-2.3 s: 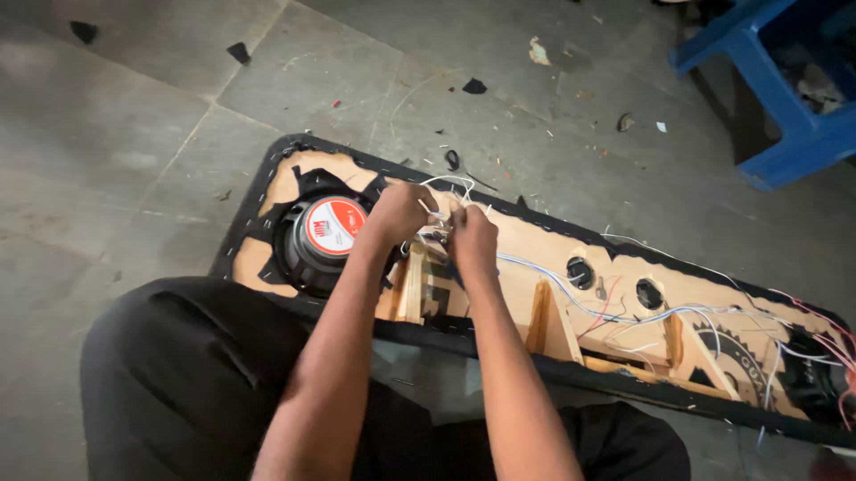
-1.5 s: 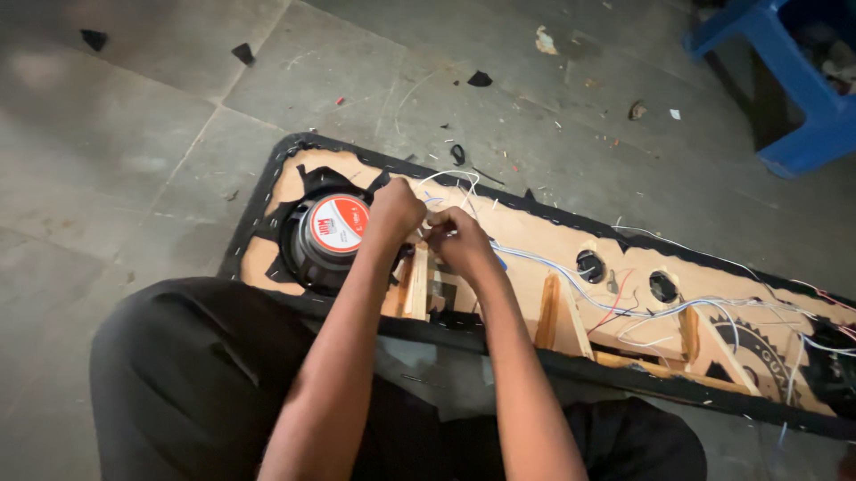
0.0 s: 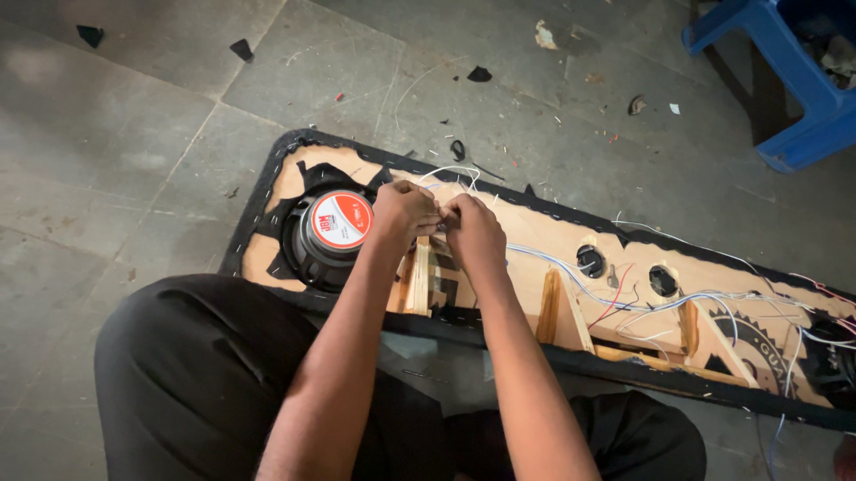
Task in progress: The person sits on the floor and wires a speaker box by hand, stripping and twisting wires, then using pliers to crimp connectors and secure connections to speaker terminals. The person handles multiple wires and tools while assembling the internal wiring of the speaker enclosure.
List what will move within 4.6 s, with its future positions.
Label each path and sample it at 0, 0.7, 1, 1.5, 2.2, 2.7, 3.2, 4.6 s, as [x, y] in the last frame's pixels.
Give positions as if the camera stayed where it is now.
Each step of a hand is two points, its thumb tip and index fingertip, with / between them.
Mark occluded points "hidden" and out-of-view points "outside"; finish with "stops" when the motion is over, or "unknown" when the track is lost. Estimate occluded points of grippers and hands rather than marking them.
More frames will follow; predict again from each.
right hand: [446, 212]/[450, 208] [443, 217]/[453, 203] [441, 218]/[454, 211] [459, 219]/[457, 224] [444, 234]/[454, 217] [465, 219]/[469, 210] [454, 215]/[456, 213] [457, 226]/[458, 210]

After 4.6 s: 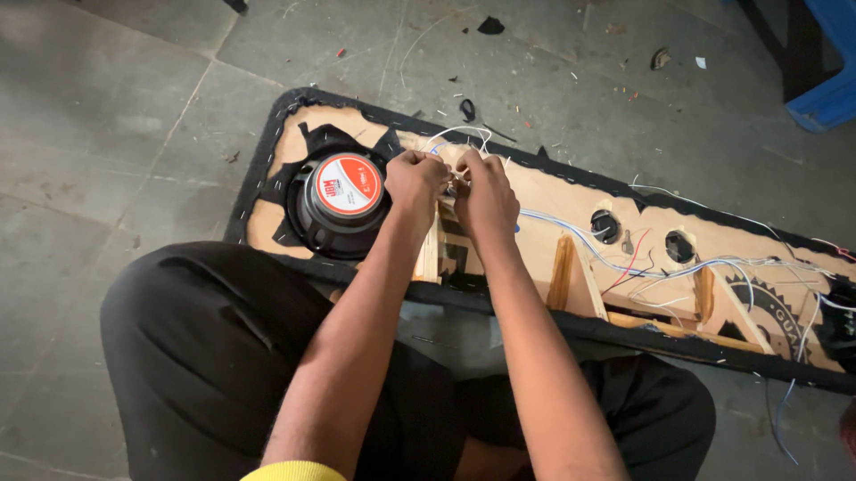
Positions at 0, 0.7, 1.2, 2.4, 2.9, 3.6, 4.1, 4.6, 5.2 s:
right hand: [463, 189]/[464, 172] [463, 180]/[466, 170] [453, 174]/[458, 180] [476, 168]/[459, 188] [464, 181]/[466, 173] [464, 184]/[469, 172] [468, 169]/[458, 193] [466, 190]/[464, 177] [467, 183]/[468, 176]

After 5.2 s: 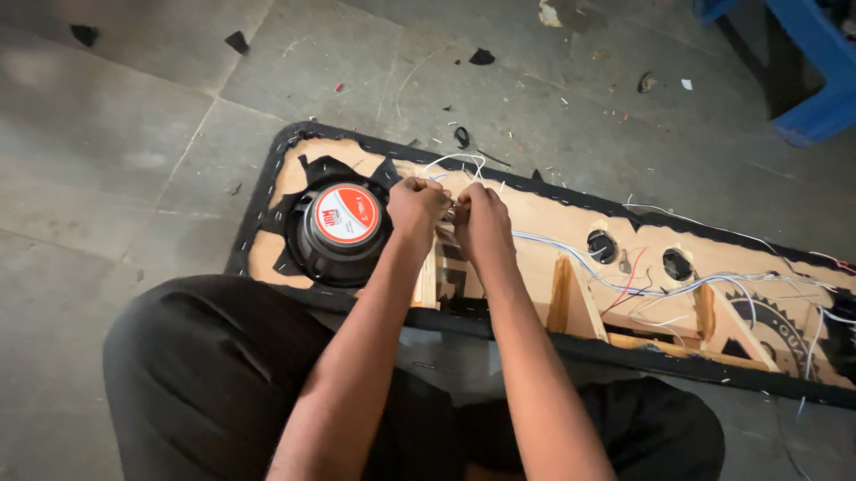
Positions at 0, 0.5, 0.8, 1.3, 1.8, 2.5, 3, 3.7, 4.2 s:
blue and white twin wire: [437, 176] [435, 175] [436, 175] [438, 175] hidden hidden [432, 172] [424, 191] [433, 187]
left hand: [440, 192]/[440, 188] [441, 188]/[441, 185] [442, 193]/[437, 192] [438, 189]/[437, 187] [452, 213]/[458, 200] [449, 193]/[451, 191] [405, 169]/[406, 172] [400, 149]/[403, 155] [430, 169]/[416, 156]
right hand: [464, 206]/[465, 200] [474, 193]/[476, 208] [462, 207]/[462, 205] [469, 205]/[470, 190] [475, 203]/[469, 212] [462, 201]/[464, 196] [466, 187]/[458, 210] [434, 188]/[433, 181] [448, 176]/[450, 176]

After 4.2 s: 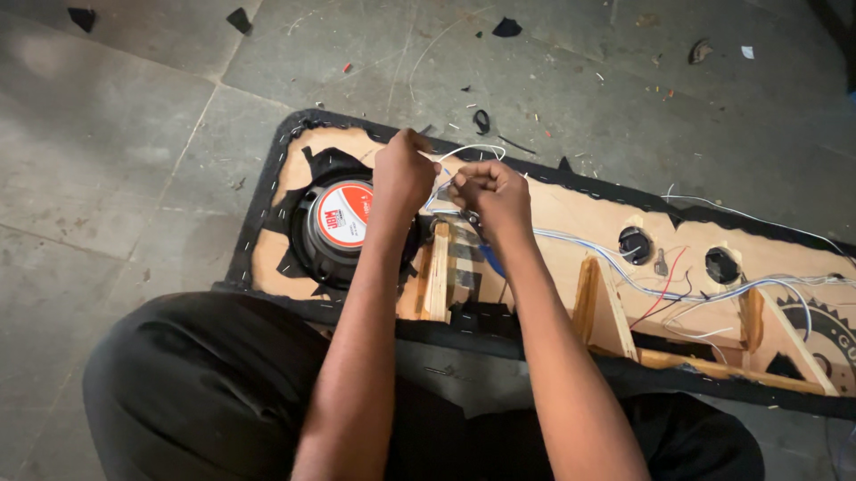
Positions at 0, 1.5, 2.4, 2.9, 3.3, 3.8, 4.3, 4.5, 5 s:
blue and white twin wire: [440, 186] [444, 190] [437, 189] [436, 200] [435, 208] [459, 194] [453, 179] [453, 187] [454, 207]
left hand: [437, 165]/[423, 151] [441, 169]/[430, 159] [437, 163]/[428, 164] [412, 172]/[408, 166] [435, 162]/[411, 152] [459, 203]/[456, 188] [460, 197]/[449, 164] [458, 190]/[459, 165] [461, 186]/[457, 183]
right hand: [456, 175]/[460, 174] [449, 190]/[447, 183] [454, 173]/[453, 176] [451, 222]/[446, 211] [461, 208]/[446, 202] [473, 187]/[479, 193] [486, 181]/[490, 160] [465, 194]/[461, 166] [476, 190]/[478, 189]

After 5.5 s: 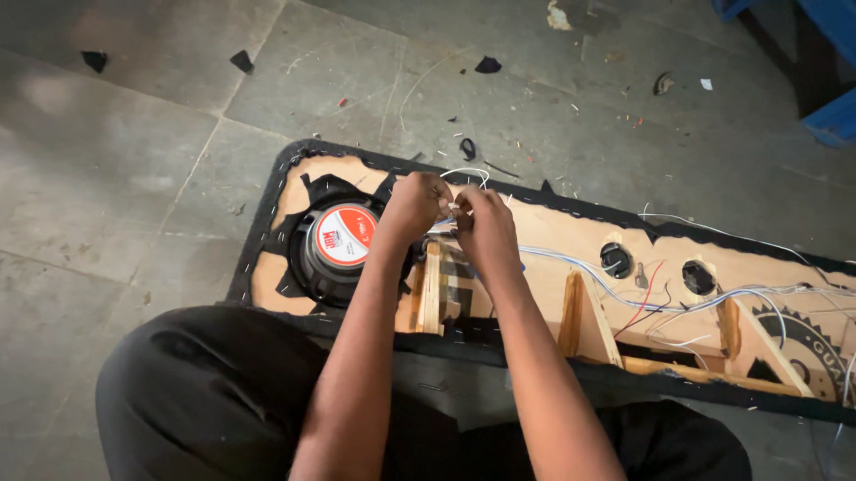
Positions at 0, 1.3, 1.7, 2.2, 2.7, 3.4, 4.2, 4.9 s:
left hand: [447, 205]/[446, 199] [446, 205]/[446, 196] [445, 198]/[439, 186] [437, 206]/[443, 207] [439, 194]/[435, 195] [442, 200]/[442, 198] [435, 196]/[426, 184] [411, 187]/[414, 177]
right hand: [462, 217]/[461, 205] [472, 203]/[468, 203] [457, 210]/[453, 200] [461, 206]/[458, 218] [456, 215]/[455, 206] [457, 205]/[458, 203] [455, 202]/[457, 223] [434, 210]/[432, 215]

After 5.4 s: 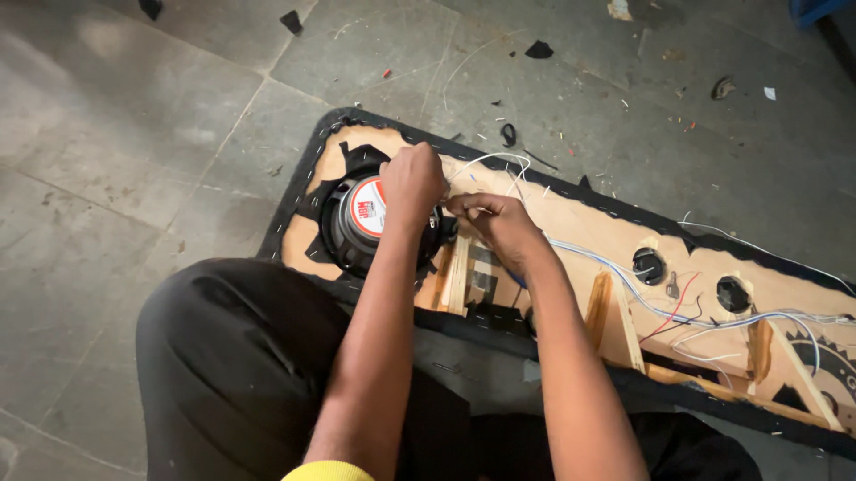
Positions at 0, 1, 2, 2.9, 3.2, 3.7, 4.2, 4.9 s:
blue-handled pliers: [516, 278] [522, 233] [533, 246] [799, 291] [780, 285] [775, 282] [688, 257] [523, 215]
white wire: [499, 155] [505, 149] [505, 149] [505, 149] [505, 149] [505, 149] [471, 160] [464, 157]
blue and white twin wire: [447, 200] [444, 191] hidden [440, 184] stops
left hand: [430, 165]/[426, 169] [445, 122]/[412, 94] [517, 144]/[509, 132] [634, 254]/[640, 254] [638, 260]/[649, 252] [637, 262]/[643, 253] [488, 232]/[489, 229] [494, 217]/[493, 214]
right hand: [466, 216]/[450, 209] [510, 235]/[530, 224] [532, 235]/[530, 236] [816, 280]/[796, 271] [800, 272]/[775, 263] [769, 262]/[762, 256] [666, 244]/[662, 239] [514, 231]/[523, 228]

